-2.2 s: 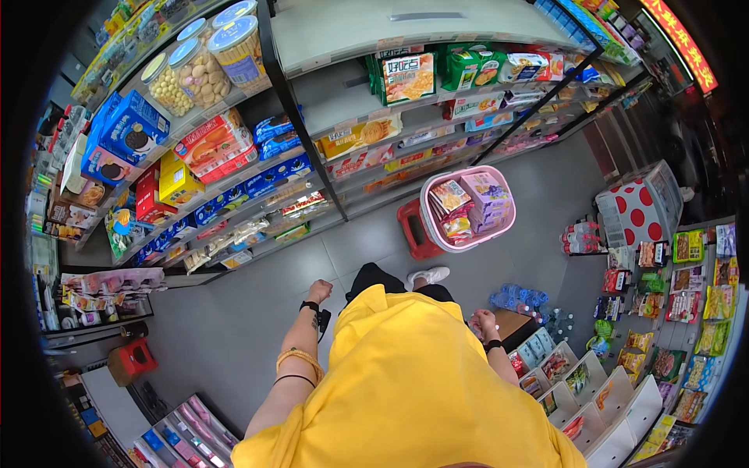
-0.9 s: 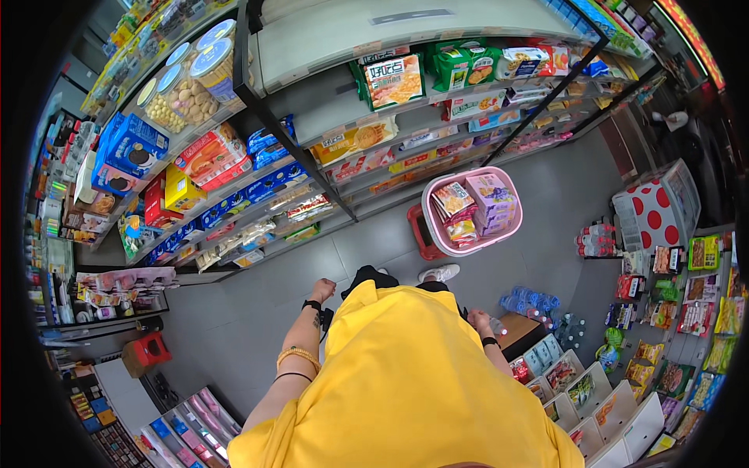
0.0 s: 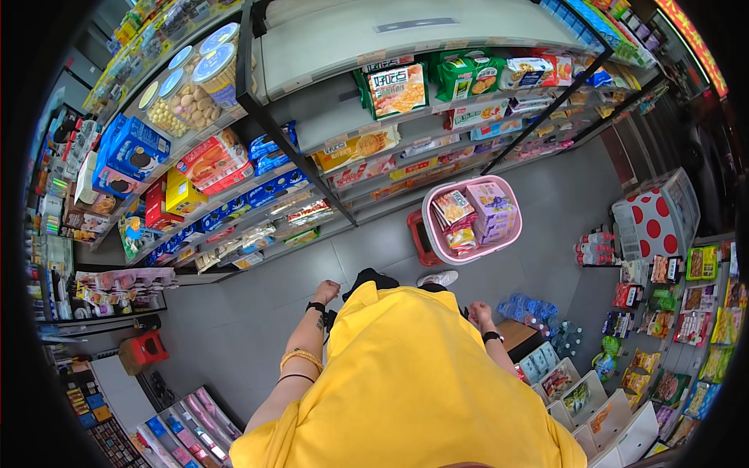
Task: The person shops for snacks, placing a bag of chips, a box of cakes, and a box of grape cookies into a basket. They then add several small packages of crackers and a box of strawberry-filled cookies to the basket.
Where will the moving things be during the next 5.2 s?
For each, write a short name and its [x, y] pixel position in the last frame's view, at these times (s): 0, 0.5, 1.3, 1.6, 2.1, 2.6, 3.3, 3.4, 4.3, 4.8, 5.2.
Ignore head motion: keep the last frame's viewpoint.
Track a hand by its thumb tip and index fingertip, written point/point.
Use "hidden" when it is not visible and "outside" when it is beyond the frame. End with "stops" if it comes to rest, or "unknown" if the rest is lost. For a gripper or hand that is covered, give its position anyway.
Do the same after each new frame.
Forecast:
right hand: [472, 304]/[471, 304] [470, 306]/[469, 306] [469, 309]/[470, 307] [470, 308]/[471, 306] [469, 309]/[470, 306] [468, 308]/[468, 306] [468, 307]/[469, 303] [469, 306]/[469, 302] [465, 309]/[466, 304] [474, 305]/[485, 299] [474, 306]/[489, 300]

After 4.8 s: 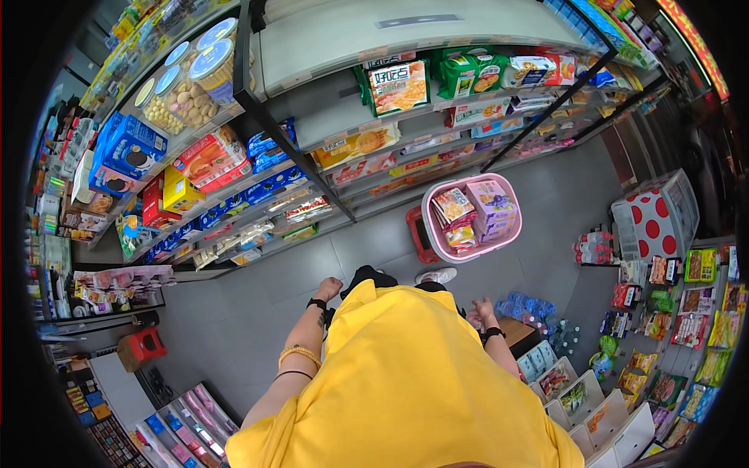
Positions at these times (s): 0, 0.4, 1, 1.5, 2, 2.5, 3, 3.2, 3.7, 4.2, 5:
right hand: [472, 303]/[484, 297] [472, 304]/[487, 298] [466, 302]/[468, 295] [476, 301]/[485, 295] [474, 303]/[479, 299] [475, 308]/[474, 309] [480, 265]/[486, 248] [516, 217]/[534, 183] [541, 203]/[559, 175] [528, 212]/[537, 183] [519, 222]/[520, 205]

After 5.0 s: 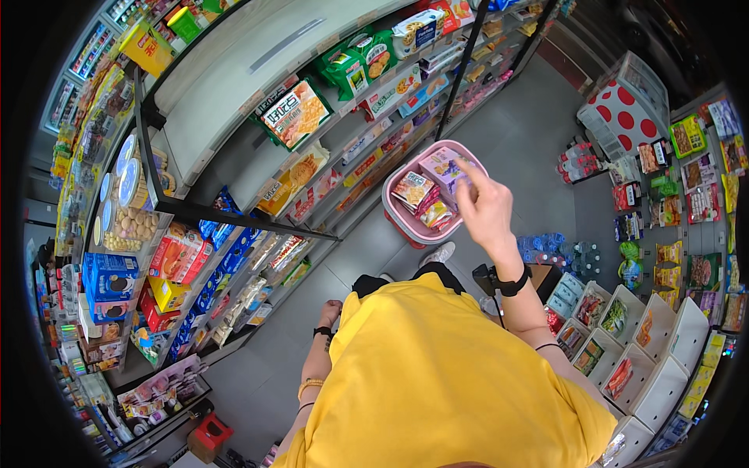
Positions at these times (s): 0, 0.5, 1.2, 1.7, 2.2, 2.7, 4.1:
right hand: [460, 188]/[455, 170] [452, 155]/[453, 110] [451, 165]/[442, 130] [469, 168]/[464, 135] [444, 188]/[431, 160] [459, 180]/[456, 153] [437, 197]/[431, 178]

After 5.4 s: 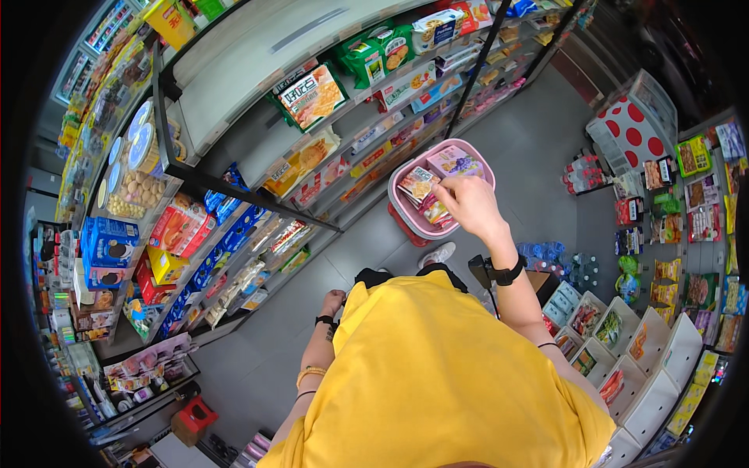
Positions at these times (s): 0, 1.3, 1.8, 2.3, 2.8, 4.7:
left hand: [343, 295]/[344, 296] [342, 295]/[343, 296] [341, 294]/[343, 295] [342, 294]/[342, 295] [341, 294]/[342, 295] [306, 111]/[263, 103]
right hand: [441, 189]/[438, 163] [460, 176]/[460, 164] [459, 181]/[459, 151] [462, 163]/[466, 123] [462, 183]/[460, 159] [468, 202]/[469, 188]

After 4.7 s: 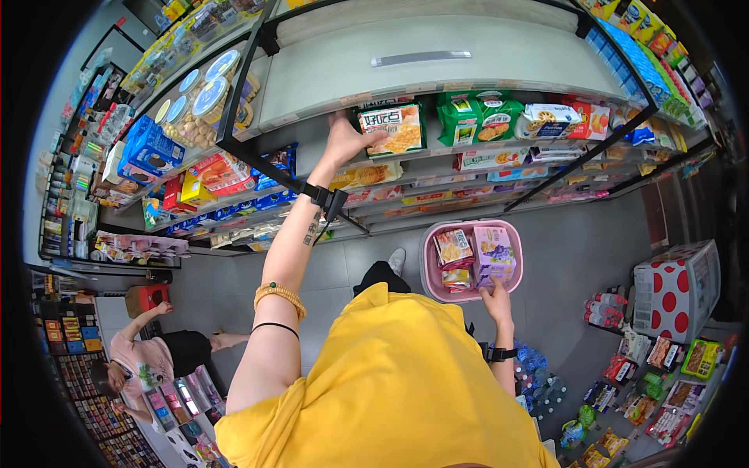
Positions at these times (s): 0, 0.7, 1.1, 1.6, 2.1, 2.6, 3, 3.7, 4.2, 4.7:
green and white cracker packs (bunch): [392, 130] [386, 130] [392, 140] [440, 235] [456, 236] [461, 243] [471, 250] [484, 270] [493, 281] [495, 280]
green and white cracker packs (bunch): [385, 102] [385, 102] [385, 102] [385, 102] [385, 102] [385, 102] [385, 102] [392, 107] [403, 103] [394, 107]
left hand: [383, 135]/[349, 103] [388, 150]/[358, 114] [386, 160]/[376, 123] [430, 247]/[430, 208] [432, 206]/[424, 179] [334, 114]/[333, 101] [346, 98]/[347, 88] [341, 70]/[341, 64] [348, 68]/[351, 64] [335, 85]/[342, 84]
right hand: [483, 290]/[493, 277] [479, 277]/[487, 263] [471, 271]/[480, 256] [448, 269]/[476, 211] [465, 250]/[467, 226] [465, 260]/[479, 234] [471, 267]/[487, 243] [484, 287]/[503, 263] [489, 295]/[509, 275] [493, 294]/[510, 276]

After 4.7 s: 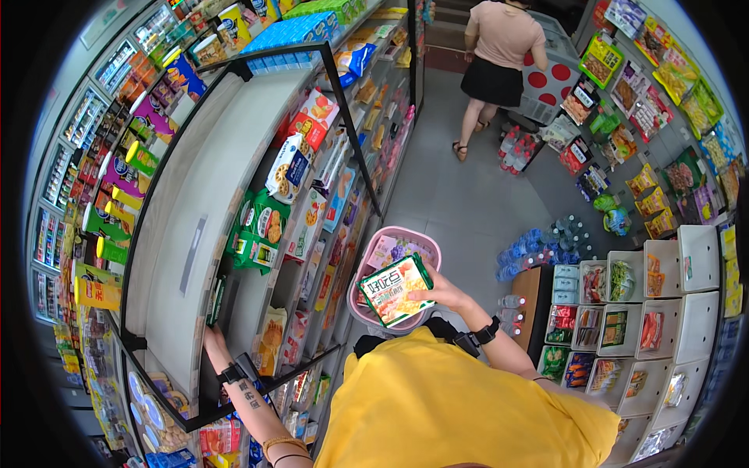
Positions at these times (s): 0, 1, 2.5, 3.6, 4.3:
green and white cracker packs (bunch): [397, 290] [414, 285] [433, 311] [445, 245] [427, 267]
green and white cracker packs (bunch): [218, 300] [285, 346] [366, 331] [373, 351] [401, 322]
left hand: [192, 315]/[195, 307] [264, 363]/[257, 349] [349, 334]/[344, 315] [370, 364]/[357, 366] [396, 326]/[387, 327]
right hand: [411, 296]/[410, 266] [428, 289]/[428, 263] [440, 316]/[452, 293] [450, 242]/[449, 233] [432, 263]/[426, 249]

